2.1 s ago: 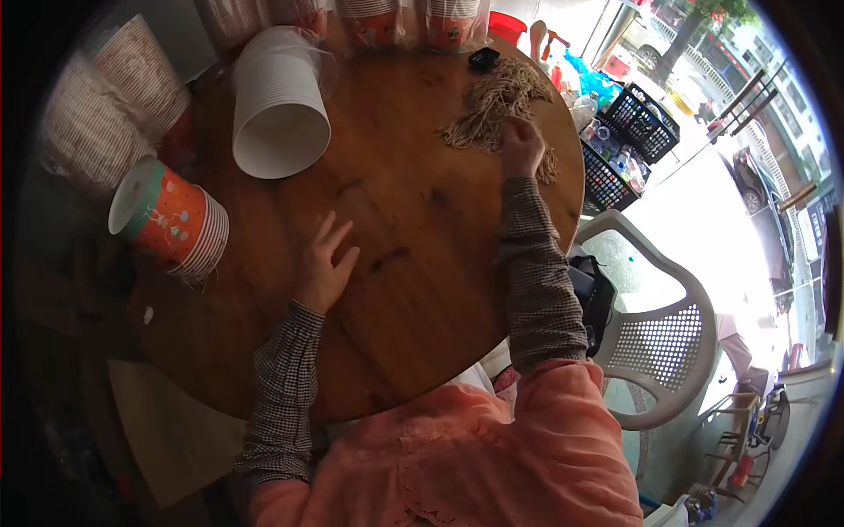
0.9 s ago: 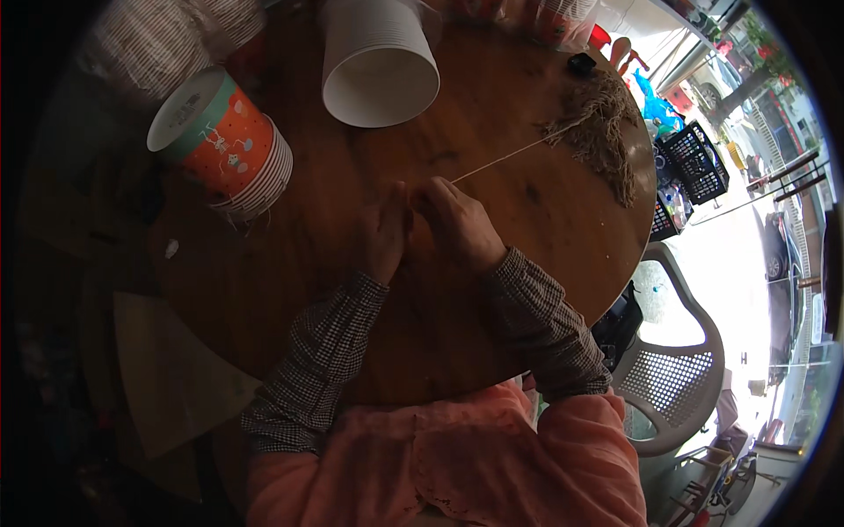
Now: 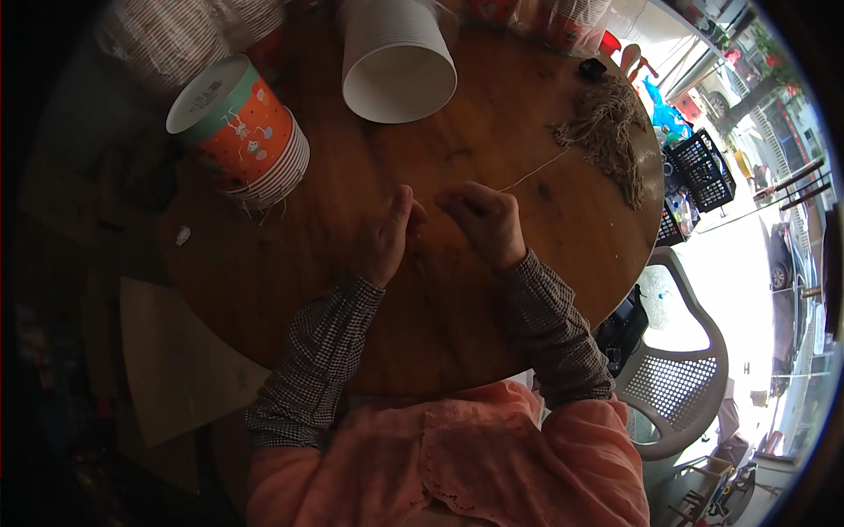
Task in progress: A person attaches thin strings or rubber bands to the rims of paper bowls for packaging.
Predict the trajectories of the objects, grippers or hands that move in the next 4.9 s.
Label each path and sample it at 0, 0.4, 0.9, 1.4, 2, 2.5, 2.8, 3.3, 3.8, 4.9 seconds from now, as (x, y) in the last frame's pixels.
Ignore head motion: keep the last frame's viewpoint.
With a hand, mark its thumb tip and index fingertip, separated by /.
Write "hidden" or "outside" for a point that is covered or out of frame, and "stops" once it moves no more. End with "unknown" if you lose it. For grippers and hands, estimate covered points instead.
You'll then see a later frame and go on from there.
orange paper bowl with white interior: (400, 80) (400, 80) (400, 80) (400, 80) (400, 80) (400, 80) (400, 80) (400, 80) (392, 87) (402, 112)
thin tan string: (502, 190) (501, 193) (499, 193) (502, 191) (504, 190) (495, 194) (492, 193) (480, 191) (497, 160) (523, 152)
left hand: (400, 184)/(421, 218) (418, 197)/(421, 213) (412, 203)/(411, 204) (411, 204)/(408, 199) (404, 205)/(403, 201) (402, 210)/(403, 202) (396, 209)/(399, 202) (386, 207)/(389, 199) (344, 112)/(325, 107) (354, 151)/(338, 142)
right hand: (445, 201)/(443, 193) (436, 210)/(434, 202) (432, 210)/(430, 200) (439, 207)/(439, 202) (435, 205)/(431, 198) (418, 213)/(419, 210) (416, 213)/(414, 209) (410, 207)/(412, 202) (449, 101)/(445, 105) (484, 137)/(476, 142)

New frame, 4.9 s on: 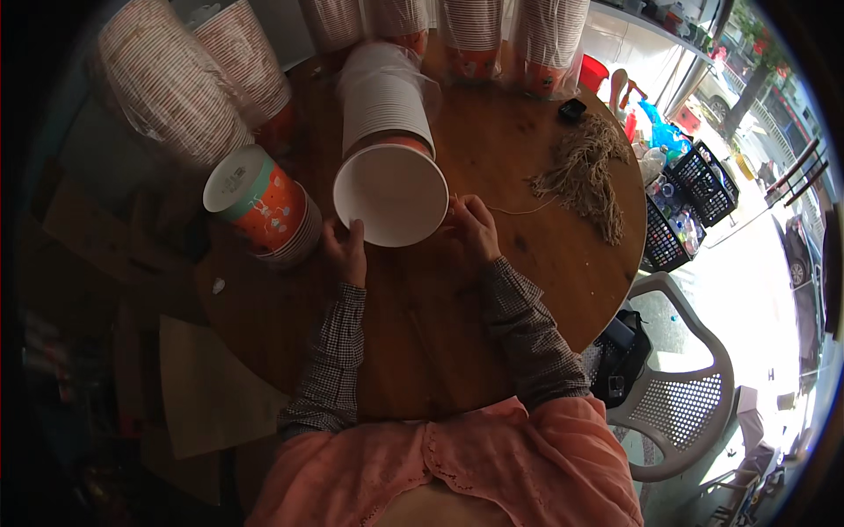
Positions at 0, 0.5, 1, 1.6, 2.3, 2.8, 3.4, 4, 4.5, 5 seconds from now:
orange paper bowl with white interior: (390, 190) (374, 295) (396, 314) (406, 305) (401, 304) (407, 288) (426, 278) stops
thin tan string: (498, 209) (488, 281) (487, 302) (488, 307) (487, 316) (496, 306) (448, 313) (435, 306) (434, 319) (470, 326)
left hand: (358, 220)/(344, 212) (320, 318)/(317, 277) (434, 351)/(422, 313) (417, 340)/(425, 310) (423, 348)/(427, 336) (425, 342)/(420, 340) (411, 316)/(414, 307) (397, 296)/(399, 291) (421, 307)/(419, 303) (432, 317)/(432, 314)
right hand: (463, 201)/(457, 206) (453, 298)/(447, 295) (451, 336)/(447, 326) (443, 335)/(439, 333) (439, 343)/(436, 329) (457, 329)/(448, 312) (418, 320)/(410, 309) (442, 325)/(435, 310) (455, 314)/(439, 307) (456, 301)/(449, 286)

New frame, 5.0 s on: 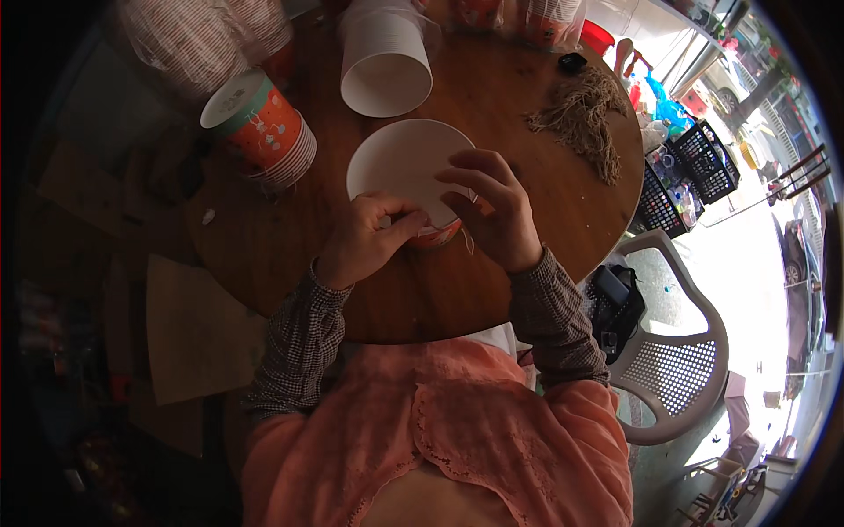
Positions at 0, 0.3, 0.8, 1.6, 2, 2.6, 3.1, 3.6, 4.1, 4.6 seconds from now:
thin tan string: (462, 231) (446, 239) (448, 237) (428, 248) (428, 246) (430, 246) (437, 245) (434, 242) (435, 245) (438, 236)
left hand: (423, 218)/(423, 218) (427, 216)/(427, 219) (428, 219)/(428, 215) (421, 217)/(424, 209) (422, 211)/(428, 210) (412, 209)/(411, 202) (416, 214)/(414, 213) (412, 206)/(418, 211) (418, 218)/(422, 215) (403, 221)/(403, 215)
right hand: (448, 199)/(442, 182) (453, 238)/(451, 213) (460, 212)/(468, 204) (431, 211)/(431, 198) (436, 203)/(440, 190) (438, 223)/(440, 217) (441, 215)/(441, 208) (433, 220)/(434, 209) (437, 219)/(440, 207) (458, 222)/(459, 211)

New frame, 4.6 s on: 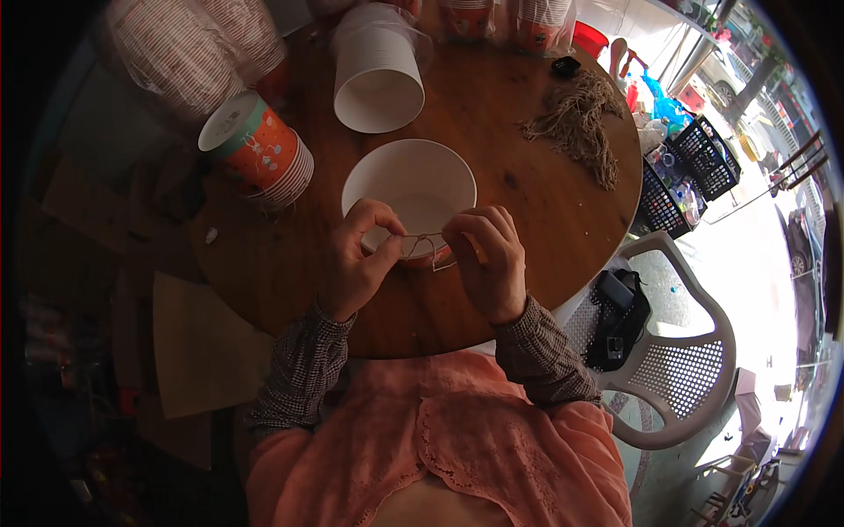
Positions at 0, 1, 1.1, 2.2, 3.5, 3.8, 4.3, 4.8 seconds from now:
thin tan string: (433, 253) (432, 249) (432, 249) (422, 251) (458, 177) (437, 207) (440, 227) (444, 230)
left hand: (397, 238)/(397, 233) (412, 250)/(418, 236) (410, 250)/(416, 237) (411, 254)/(415, 241) (359, 260)/(362, 240) (410, 260)/(450, 258) (437, 306)/(441, 299) (407, 285)/(414, 298)
right hand: (451, 237)/(452, 227) (446, 253)/(444, 247) (443, 259)/(441, 252) (428, 235)/(427, 231) (501, 168)/(496, 180) (475, 195)/(465, 215) (474, 291)/(463, 270) (455, 298)/(455, 295)

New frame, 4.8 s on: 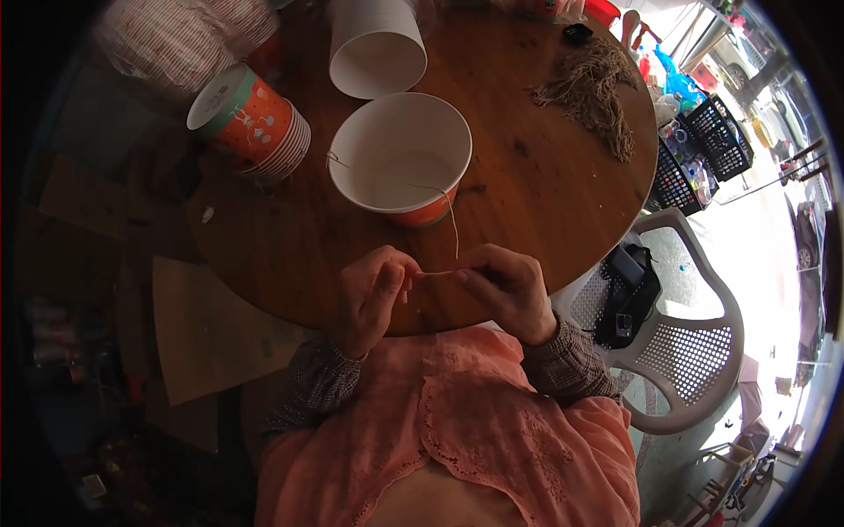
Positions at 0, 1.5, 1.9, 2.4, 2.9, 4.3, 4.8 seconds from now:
orange paper bowl with white interior: (401, 158) (401, 158) (401, 158) (407, 145) (381, 174) (373, 184) (377, 182)
thin tan string: (448, 200) (446, 197) (443, 197) (458, 92) (437, 138) (416, 172) (425, 167)
left hand: (407, 262)/(415, 275) (439, 265)/(428, 267) (436, 252)/(432, 249) (457, 194)/(457, 162) (395, 239)/(399, 214) (389, 237)/(386, 214) (387, 236)/(386, 209)
right hand: (460, 276)/(460, 272) (454, 274)/(457, 261) (455, 249)/(453, 245) (559, 36)/(555, 40) (483, 184)/(474, 181) (444, 238)/(442, 238) (455, 228)/(448, 228)

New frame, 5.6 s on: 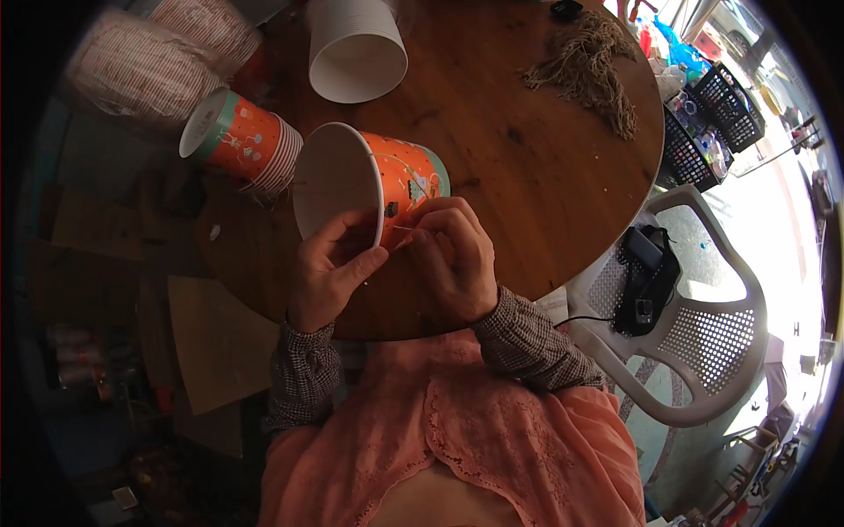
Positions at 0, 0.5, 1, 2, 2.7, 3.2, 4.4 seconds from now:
orange paper bowl with white interior: (364, 184) (368, 185) (382, 176) (362, 168) stops
thin tan string: (407, 169) (411, 165) (434, 163) (368, 168) (376, 191) (385, 208) (387, 189)
left hand: (385, 247)/(381, 211) (391, 247)/(387, 213) (406, 246)/(407, 227) (365, 192)/(361, 190) (376, 195)/(372, 183) (372, 195)/(374, 195) (394, 204)/(391, 197)
right hand: (421, 233)/(424, 229) (415, 236)/(420, 228) (437, 242)/(435, 228) (389, 199)/(391, 187) (387, 193)/(385, 184) (411, 181)/(398, 166) (423, 202)/(426, 191)

